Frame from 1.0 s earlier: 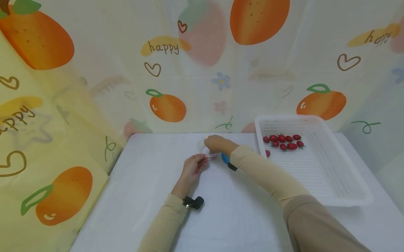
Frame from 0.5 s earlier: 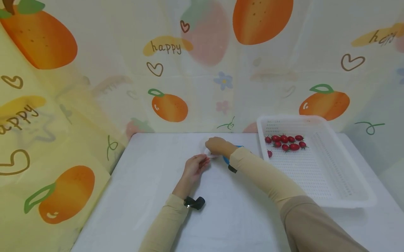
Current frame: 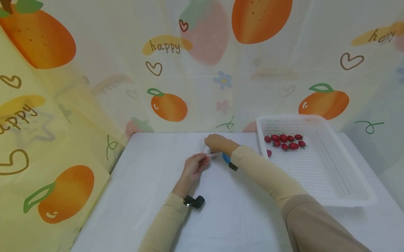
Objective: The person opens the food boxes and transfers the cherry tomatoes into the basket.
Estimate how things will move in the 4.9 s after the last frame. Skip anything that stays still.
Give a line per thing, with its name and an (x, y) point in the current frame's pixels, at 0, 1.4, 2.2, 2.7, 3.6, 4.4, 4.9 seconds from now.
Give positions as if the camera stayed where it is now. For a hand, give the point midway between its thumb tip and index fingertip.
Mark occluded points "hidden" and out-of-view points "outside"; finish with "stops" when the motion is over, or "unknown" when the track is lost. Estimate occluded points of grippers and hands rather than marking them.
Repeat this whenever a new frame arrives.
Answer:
red cherry tomato: hidden (228, 125) (261, 121) (275, 127) (278, 151) stops
right hand: (207, 148) (223, 128) (252, 124) (266, 129) (269, 152) (262, 132) (236, 129)

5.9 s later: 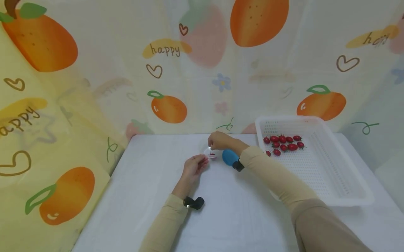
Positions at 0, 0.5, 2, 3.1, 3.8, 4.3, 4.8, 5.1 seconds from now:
red cherry tomato: (212, 155) (212, 155) (214, 140) (244, 131) (265, 129) (280, 138) (285, 150) (286, 153)
right hand: (206, 148) (206, 152) (209, 144) (237, 133) (257, 130) (271, 140) (276, 150) (277, 153)

